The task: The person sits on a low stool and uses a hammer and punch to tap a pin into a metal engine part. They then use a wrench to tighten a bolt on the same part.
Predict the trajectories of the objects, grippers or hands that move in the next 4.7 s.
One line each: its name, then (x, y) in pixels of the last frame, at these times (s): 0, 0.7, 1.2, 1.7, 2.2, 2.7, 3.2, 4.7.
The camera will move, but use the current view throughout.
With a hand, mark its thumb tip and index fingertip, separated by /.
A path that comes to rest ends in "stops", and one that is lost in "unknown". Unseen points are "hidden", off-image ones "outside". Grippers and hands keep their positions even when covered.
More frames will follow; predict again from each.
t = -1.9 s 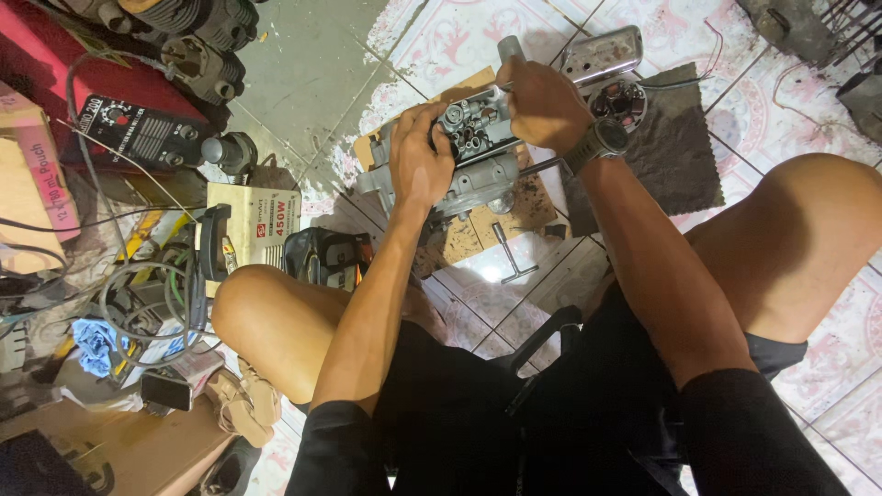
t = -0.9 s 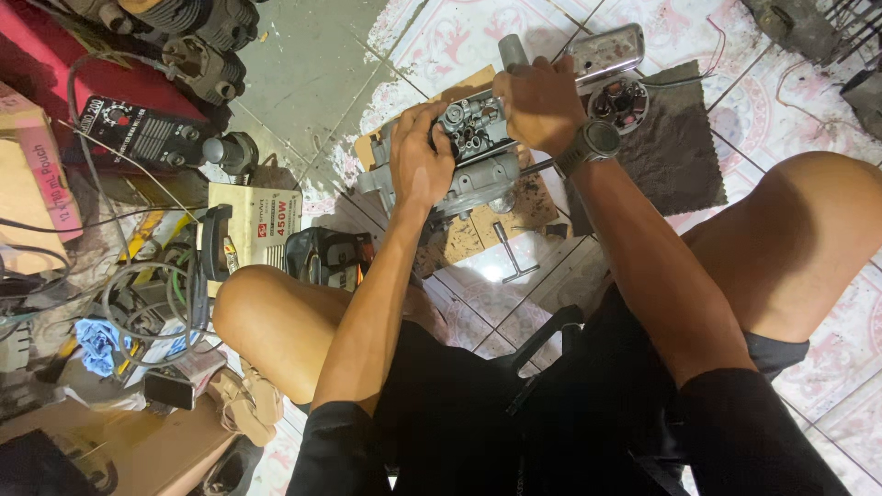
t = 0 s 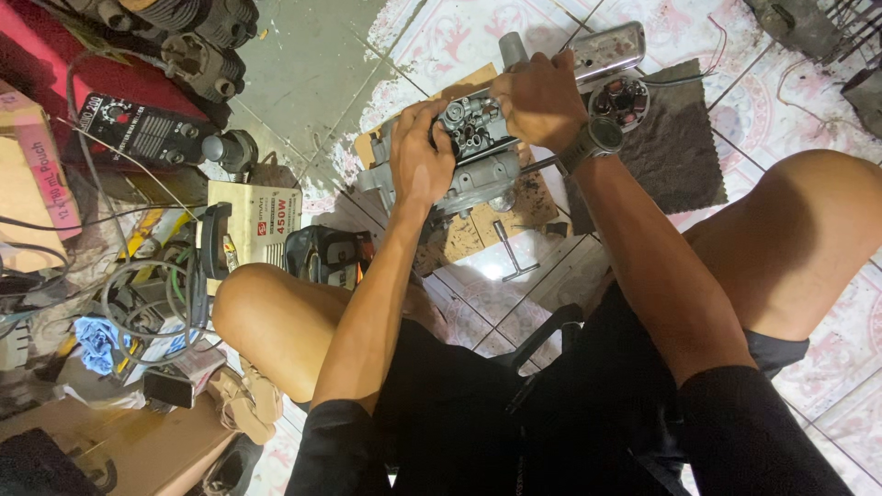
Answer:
left hand: (436, 127)/(445, 104) (434, 127)/(444, 103) (447, 110)/(454, 93) (479, 116)/(476, 92) (476, 118)/(470, 96) stops
right hand: (511, 108)/(504, 107) (511, 108)/(498, 86) (509, 110)/(505, 88) (491, 103)/(486, 87) stops

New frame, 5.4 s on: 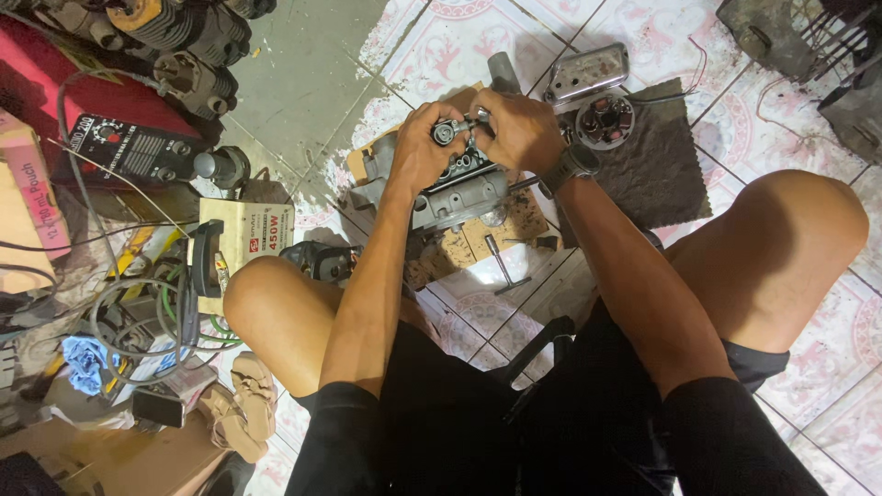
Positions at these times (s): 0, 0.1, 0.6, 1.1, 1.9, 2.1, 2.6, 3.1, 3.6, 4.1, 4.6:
small silver wrench: (480, 116) (479, 116) (480, 115) (479, 116) (478, 117) (477, 116) (487, 112) (572, 84) (671, 120) (625, 132) (592, 161)
small metal nut: hidden hidden hidden hidden hidden hidden (473, 120) (518, 95) (600, 129) (621, 141) hidden
left hand: (463, 137)/(458, 123) (462, 138)/(458, 123) (462, 137)/(458, 124) (462, 137)/(458, 123) (464, 136)/(458, 124) (461, 137)/(457, 122) (469, 132)/(466, 118) (518, 107)/(515, 89) (593, 140)/(597, 119) (602, 155)/(605, 137) (577, 167)/(589, 155)
right hand: (477, 125)/(476, 114) (478, 126)/(476, 115) (476, 123)/(476, 113) (477, 120)/(475, 113) (479, 120)/(475, 115) (477, 126)/(475, 115) (484, 123)/(484, 114) (526, 100)/(526, 86) (613, 127)/(610, 125) (623, 148)/(629, 157) (601, 173)/(619, 174)

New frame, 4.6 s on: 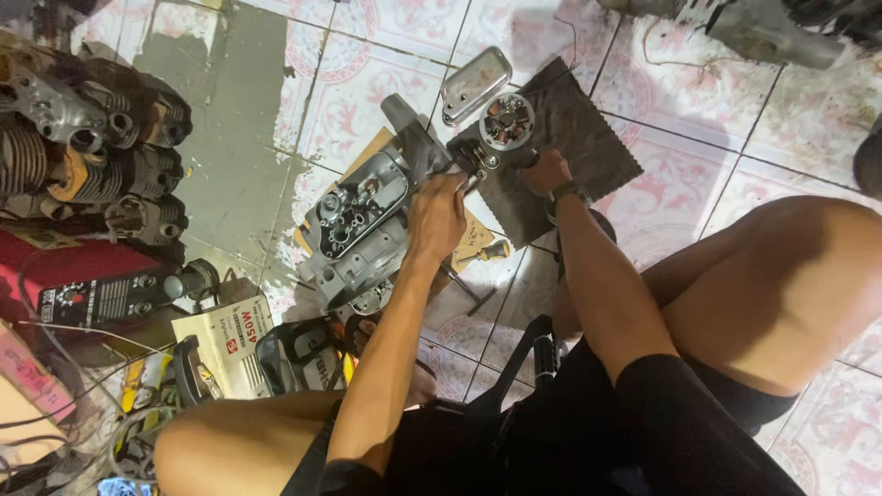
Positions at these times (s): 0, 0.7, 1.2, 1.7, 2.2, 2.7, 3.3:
small silver wrench: (470, 183) (462, 182) (457, 205) (458, 196) (461, 198) (467, 186) (461, 197)
left hand: (459, 193)/(465, 179) (455, 226)/(452, 203) (452, 239)/(442, 203) (448, 227)/(448, 199) (447, 216)/(447, 207) (452, 204)/(453, 207) (448, 222)/(451, 215)
right hand: (522, 171)/(540, 165) (524, 143)/(525, 153) (481, 146)/(493, 145) (509, 175)/(515, 168) (489, 184)/(486, 182) (476, 195)/(484, 201) (498, 210)/(507, 224)

